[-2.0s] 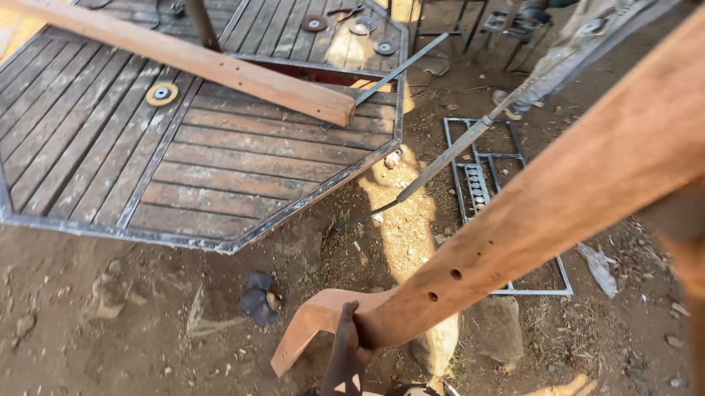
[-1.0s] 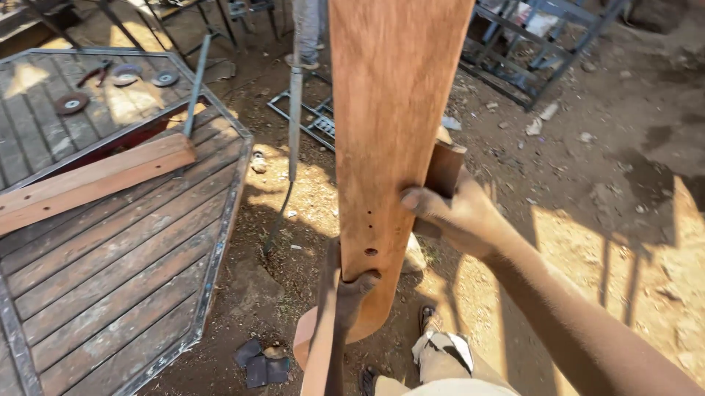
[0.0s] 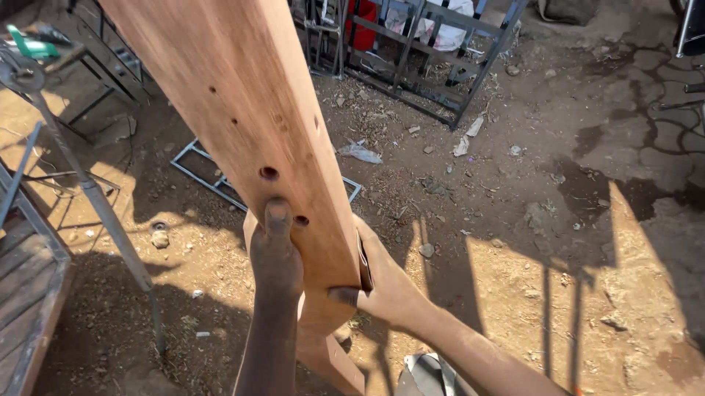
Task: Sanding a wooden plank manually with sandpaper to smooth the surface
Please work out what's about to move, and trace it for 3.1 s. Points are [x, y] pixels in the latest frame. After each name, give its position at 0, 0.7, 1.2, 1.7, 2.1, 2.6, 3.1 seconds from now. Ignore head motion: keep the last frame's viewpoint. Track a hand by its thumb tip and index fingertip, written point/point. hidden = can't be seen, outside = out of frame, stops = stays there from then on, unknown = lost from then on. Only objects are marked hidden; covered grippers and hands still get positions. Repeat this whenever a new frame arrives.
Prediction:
curved wooden beam with drilled holes: [270, 148] outside outside outside outside outside outside
folded piece of dark sandpaper: [365, 267] outside outside outside outside outside outside
left hand: [275, 203]/[295, 194] outside outside outside outside outside outside
right hand: [329, 292]/[347, 213] outside outside outside outside outside outside

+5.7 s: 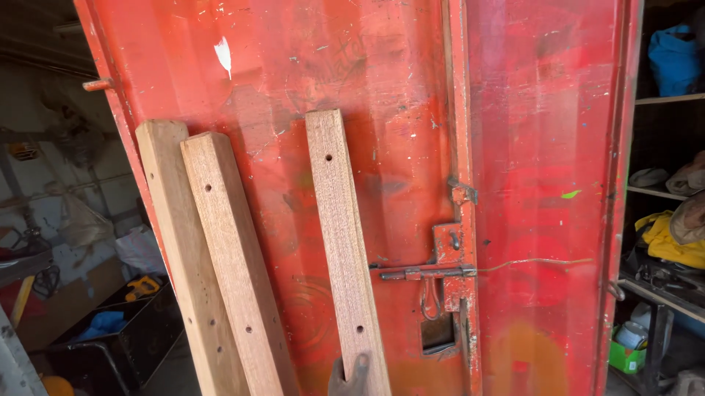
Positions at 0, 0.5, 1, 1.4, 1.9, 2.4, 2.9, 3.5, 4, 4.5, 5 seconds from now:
curved wooden beam with drilled holes: [350, 275] [347, 283] [348, 277] [342, 289] [344, 260] [339, 247] [337, 245] [336, 246] [335, 256] [330, 258] [334, 264]
folded piece of dark sandpaper: hidden hidden hidden [331, 193] [320, 147] [320, 146] [323, 134] [309, 151] [292, 137] [297, 153] [293, 147]
left hand: [366, 353]/[359, 354] [357, 360]/[352, 355] [361, 356]/[351, 351] [318, 220]/[310, 228] [320, 218]/[316, 219] [316, 216]/[316, 217] [316, 219]/[323, 217] [313, 219]/[315, 220] [310, 224]/[305, 226] [305, 225]/[313, 224] [309, 222]/[306, 229]

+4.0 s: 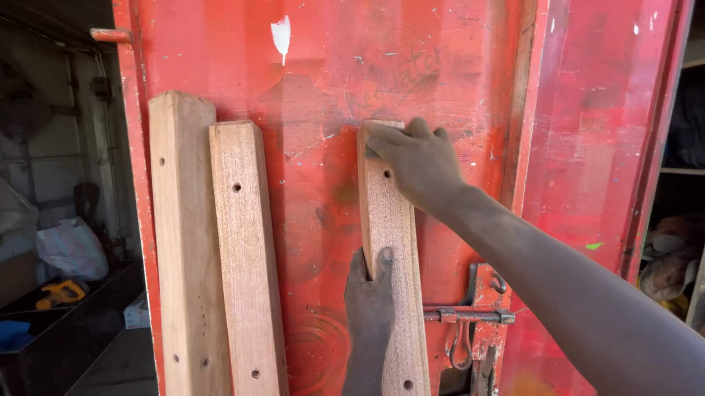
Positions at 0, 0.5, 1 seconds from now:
folded piece of dark sandpaper: [374, 143] [375, 162] [372, 155]
left hand: [385, 249]/[358, 250] [382, 250]/[375, 249] [389, 247]/[362, 253]
right hand: [403, 163]/[368, 143] [406, 172]/[366, 156] [387, 166]/[367, 151]

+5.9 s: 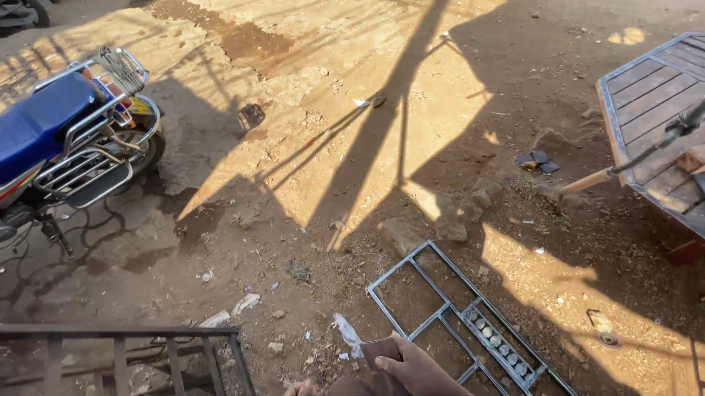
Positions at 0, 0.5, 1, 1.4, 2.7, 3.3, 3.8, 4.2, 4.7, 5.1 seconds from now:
long straight wooden plank: [694, 161] [694, 161] [694, 161] [694, 161] [694, 161] outside outside outside outside outside
folded piece of dark sandpaper: [380, 354] [367, 194] [391, 130] hidden [677, 108] hidden hidden hidden hidden hidden
right hand: [378, 361]/[380, 348] [361, 195]/[367, 195] [385, 128]/[386, 130] [415, 94]/[420, 96] [659, 102]/[672, 111] outside unknown

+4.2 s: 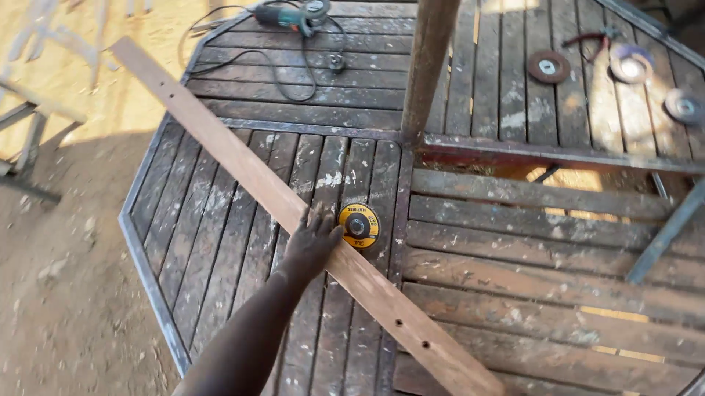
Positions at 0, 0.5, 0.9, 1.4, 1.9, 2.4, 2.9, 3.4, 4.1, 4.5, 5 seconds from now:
long straight wooden plank: [303, 223] [328, 231] [319, 307] [302, 314] [323, 349] [316, 348] [314, 352] [312, 360] [298, 352] [298, 352] [288, 350]
folded piece of dark sandpaper: hidden hidden hidden outside outside outside [553, 395] outside outside outside outside
left hand: [326, 243]/[340, 231] [331, 285]/[338, 237] [339, 366]/[335, 320] outside/[332, 348] outside [426, 393]/[415, 394] [422, 392]/[413, 390] outside [425, 393]/[414, 392] outside outside/[414, 393]

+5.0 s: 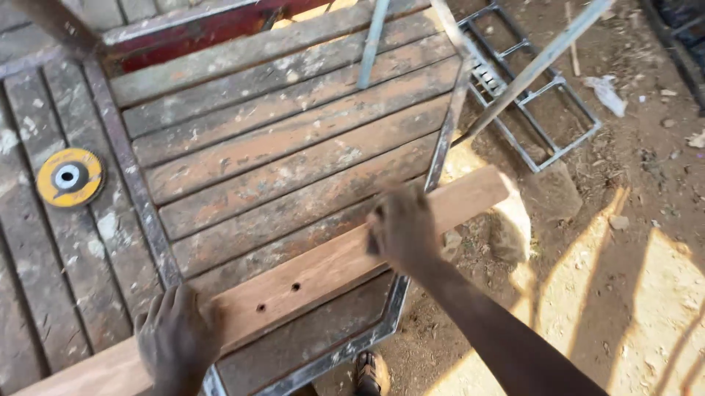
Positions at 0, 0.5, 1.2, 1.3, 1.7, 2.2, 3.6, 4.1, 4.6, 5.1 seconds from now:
long straight wooden plank: [132, 363] [139, 359] [126, 370] [123, 375] [95, 385] [109, 372] [90, 384] [106, 374] [135, 355] [228, 320]
folded piece of dark sandpaper: [374, 240] [289, 253] [262, 275] [243, 288] [256, 276] [312, 253] [99, 366] [175, 354] [300, 259] [477, 163]
left hand: [209, 306]/[198, 309] [216, 300]/[199, 306] [206, 302]/[196, 307] [203, 308]/[191, 308] [58, 375]/[49, 384] [70, 372]/[57, 377] [58, 383]/[54, 381] [49, 381]/[52, 384] [56, 379]/[60, 365] [343, 247]/[326, 244]
right hand: [384, 216]/[391, 207] [290, 239]/[289, 232] [249, 261]/[270, 249] [229, 268]/[249, 252] [254, 256]/[270, 242] [308, 230]/[326, 224] [90, 345]/[89, 317] [185, 347]/[171, 308] [296, 243]/[306, 232] [485, 144]/[490, 150]

